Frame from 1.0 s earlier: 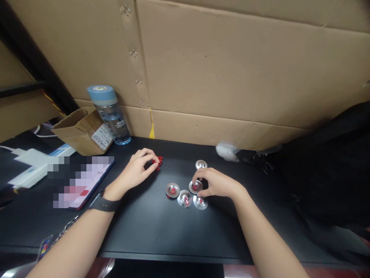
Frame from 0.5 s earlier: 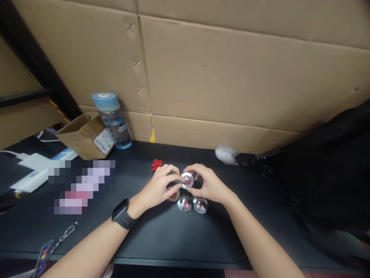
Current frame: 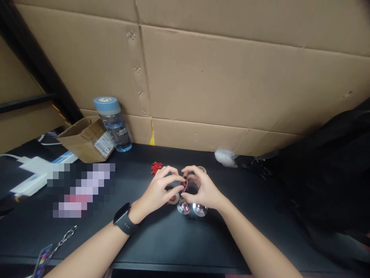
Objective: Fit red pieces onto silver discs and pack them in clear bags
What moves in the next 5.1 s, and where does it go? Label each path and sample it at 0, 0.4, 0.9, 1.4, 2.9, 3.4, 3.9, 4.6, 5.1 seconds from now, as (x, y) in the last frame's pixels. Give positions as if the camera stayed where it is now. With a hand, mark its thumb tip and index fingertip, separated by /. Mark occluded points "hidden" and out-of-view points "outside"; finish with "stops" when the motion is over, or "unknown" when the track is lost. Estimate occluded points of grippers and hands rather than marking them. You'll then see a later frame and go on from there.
silver disc: (186, 185) (185, 180) (198, 169) (199, 171) hidden (201, 171) (201, 171) (201, 171) hidden
silver disc: (173, 198) (173, 198) (173, 198) (173, 198) (173, 174) (172, 178) (177, 181) (191, 169) (199, 171)
small red plastic pin: (184, 185) (180, 180) (153, 172) (156, 171) hidden hidden hidden hidden hidden
small red plastic pin: (173, 198) (173, 198) (173, 198) (173, 198) hidden (172, 177) (182, 180) (154, 164) (154, 168)
left hand: (182, 185)/(184, 182) (175, 179)/(176, 180) (153, 173)/(151, 173) (156, 173)/(156, 172) (171, 178)/(177, 177) (170, 178)/(175, 176) (177, 179)/(174, 171) (156, 165)/(152, 158) (154, 168)/(152, 167)
right hand: (184, 195)/(183, 173) (186, 189)/(185, 170) (201, 174)/(198, 164) (201, 174)/(199, 169) (187, 183)/(182, 176) (186, 184)/(181, 178) (176, 192)/(177, 174) (188, 177)/(191, 165) (199, 176)/(198, 169)

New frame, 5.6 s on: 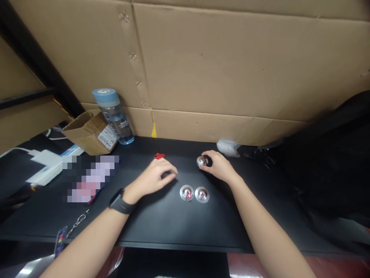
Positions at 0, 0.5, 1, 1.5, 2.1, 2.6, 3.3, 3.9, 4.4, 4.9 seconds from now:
silver disc: (187, 193) (184, 181) (183, 172) (179, 168) (195, 157) (202, 160) (202, 160) (202, 160) (202, 160) hidden
silver disc: (202, 195) (202, 195) (202, 195) (202, 195) (202, 195) (202, 195) (188, 186) (176, 178) (176, 181) (198, 159)
small red plastic pin: (189, 195) (184, 182) (184, 175) (185, 167) (158, 158) (156, 159) hidden hidden hidden hidden
small red plastic pin: (203, 196) (203, 196) (203, 196) (203, 196) (203, 196) (203, 196) (190, 187) (181, 180) (174, 181) (156, 159)
left hand: (174, 174)/(176, 174) (184, 179)/(187, 179) (178, 168)/(180, 165) (179, 169)/(179, 167) (158, 158)/(157, 158) (155, 159)/(155, 159) (164, 165)/(166, 167) (175, 178)/(172, 181) (170, 179)/(170, 181) (155, 158)/(155, 159)
right hand: (202, 166)/(201, 157) (190, 187)/(184, 165) (182, 180)/(179, 165) (183, 178)/(180, 161) (195, 164)/(194, 154) (200, 165)/(200, 159) (192, 185)/(190, 189) (175, 191)/(176, 178) (181, 189)/(173, 176) (199, 166)/(196, 158)

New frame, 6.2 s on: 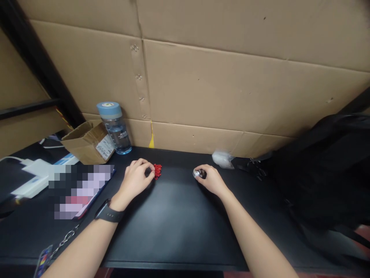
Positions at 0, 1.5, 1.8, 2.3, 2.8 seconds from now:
left hand: (154, 171)/(154, 171) (159, 171)/(162, 171) stops

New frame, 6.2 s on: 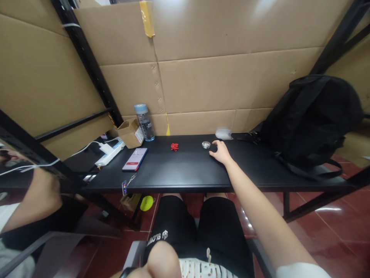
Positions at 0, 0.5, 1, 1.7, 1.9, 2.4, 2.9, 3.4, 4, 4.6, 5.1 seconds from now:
silver disc: (206, 144) (206, 144) (206, 144) (206, 144) (206, 144) (206, 144) (206, 144) (206, 144) (206, 144) (205, 142) (197, 139)
small red plastic pin: hidden hidden hidden hidden hidden hidden hidden hidden hidden (178, 146) (190, 141)
small clear plastic bag: hidden hidden hidden hidden hidden (223, 133) (220, 131) (187, 130) stops
right hand: (210, 152)/(212, 144) (210, 152)/(212, 145) (207, 149)/(209, 142) (200, 148)/(204, 140) (201, 146)/(204, 140) (224, 143)/(222, 145) (224, 136)/(224, 133) (194, 146)/(192, 142) (206, 146)/(203, 142) (205, 144)/(204, 139) (196, 142)/(198, 136)

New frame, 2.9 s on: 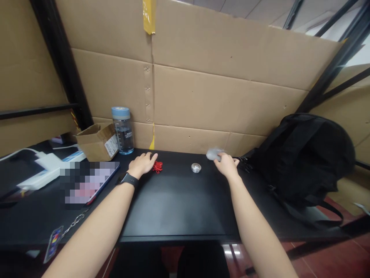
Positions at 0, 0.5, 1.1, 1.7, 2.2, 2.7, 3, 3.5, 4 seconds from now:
silver disc: (196, 167) (196, 167) (196, 167) (195, 165) (186, 162) (180, 162) stops
small red plastic pin: hidden hidden hidden (161, 167) (178, 162) (179, 162) stops
small clear plastic bag: (213, 155) (179, 154) stops
left hand: (158, 154)/(152, 156) (159, 158)/(159, 158) (159, 171)/(160, 168) (163, 167)/(163, 166) (177, 162)/(176, 164) (179, 163)/(179, 165) stops
right hand: (216, 159)/(216, 156) (182, 169)/(180, 162) (196, 170)/(193, 164) (195, 167)/(194, 161) (186, 166)/(188, 158) (181, 169)/(182, 162) stops

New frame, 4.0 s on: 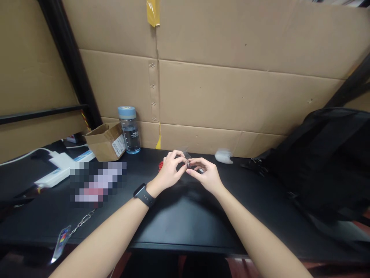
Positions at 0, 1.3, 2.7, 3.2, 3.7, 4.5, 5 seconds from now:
silver disc: (188, 164) (188, 163) (188, 163) (188, 165) (188, 167) (188, 168) (189, 179)
small red plastic pin: (187, 163) (188, 163) (188, 164) (189, 166) (189, 167) (190, 167) (192, 176)
left hand: (187, 165)/(187, 166) (187, 164)/(187, 166) (186, 165)/(187, 166) (188, 165)/(187, 167) (188, 167)/(188, 168) (192, 174)/(192, 164) (183, 173)/(183, 166)
right hand: (188, 171)/(190, 164) (188, 171)/(190, 163) (188, 170)/(191, 167) (192, 166)/(190, 165) (192, 166)/(191, 168) (194, 167)/(192, 169) (193, 173)/(192, 175)

